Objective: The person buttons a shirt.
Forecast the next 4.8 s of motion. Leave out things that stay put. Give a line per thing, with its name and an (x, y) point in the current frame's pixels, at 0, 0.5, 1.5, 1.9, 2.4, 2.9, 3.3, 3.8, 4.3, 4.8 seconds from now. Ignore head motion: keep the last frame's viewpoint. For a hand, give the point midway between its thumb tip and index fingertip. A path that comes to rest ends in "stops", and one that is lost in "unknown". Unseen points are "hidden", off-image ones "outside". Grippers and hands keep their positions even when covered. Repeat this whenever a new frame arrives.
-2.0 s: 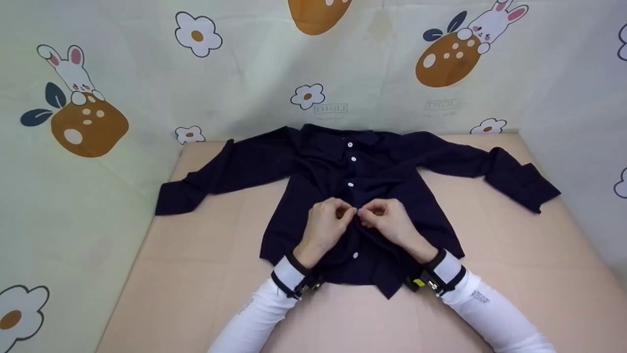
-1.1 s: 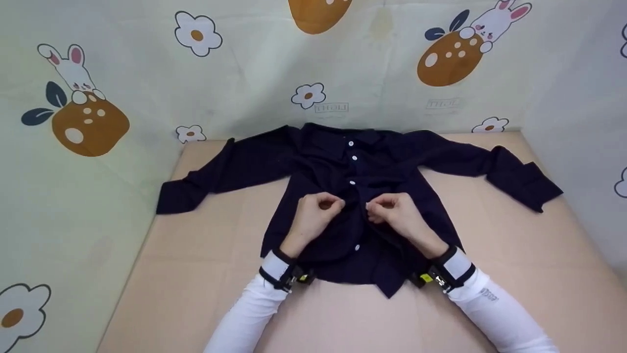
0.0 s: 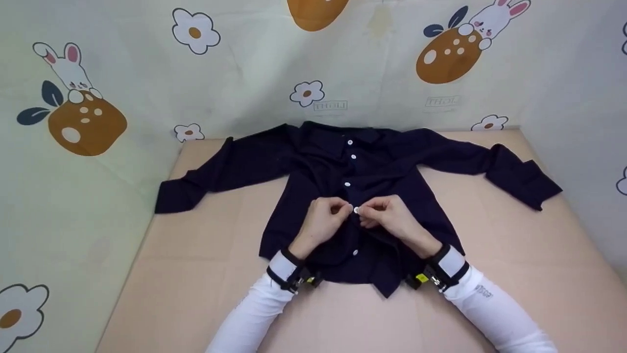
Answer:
left hand: (348, 211) (344, 216) (343, 221) (339, 243) (335, 215) (336, 212) (338, 214) (338, 214) (342, 218) (341, 220)
right hand: (354, 215) (357, 211) (353, 188) (362, 185) (369, 198) (349, 210) (347, 217) (347, 214) (346, 220) (375, 234)

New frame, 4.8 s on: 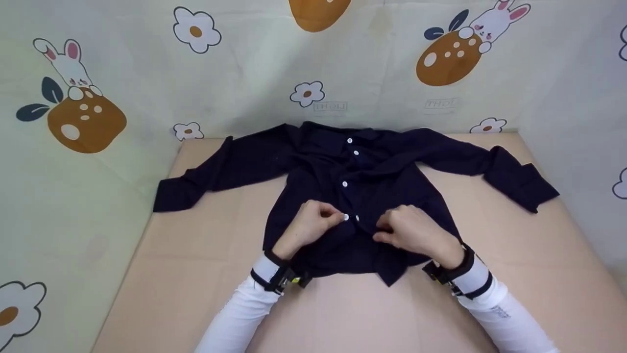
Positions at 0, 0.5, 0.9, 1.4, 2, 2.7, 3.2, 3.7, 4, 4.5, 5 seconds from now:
right hand: (374, 235) (391, 246) (370, 219) (358, 219) (354, 219) (348, 224) (350, 224) stops

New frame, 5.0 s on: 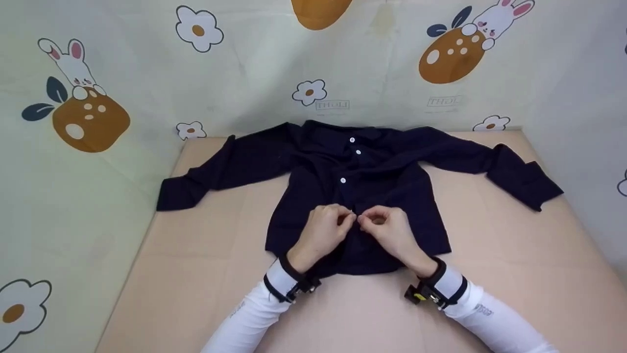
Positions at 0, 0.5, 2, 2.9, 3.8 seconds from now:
navy button-up shirt: (351, 189) (351, 190) (352, 193) (352, 195) (354, 209)
left hand: (350, 219) (346, 217) (294, 218) (264, 225) (342, 223)
right hand: (356, 222) (354, 221) (415, 207) (436, 219) (358, 191)

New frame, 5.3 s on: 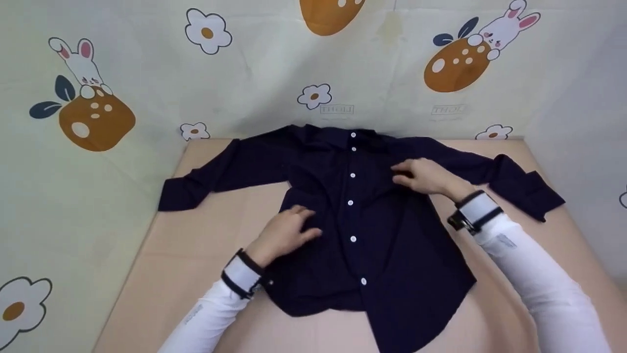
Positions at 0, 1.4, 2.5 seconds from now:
left hand: (315, 227) (395, 287) (342, 232)
right hand: (386, 178) (343, 156) (374, 197)

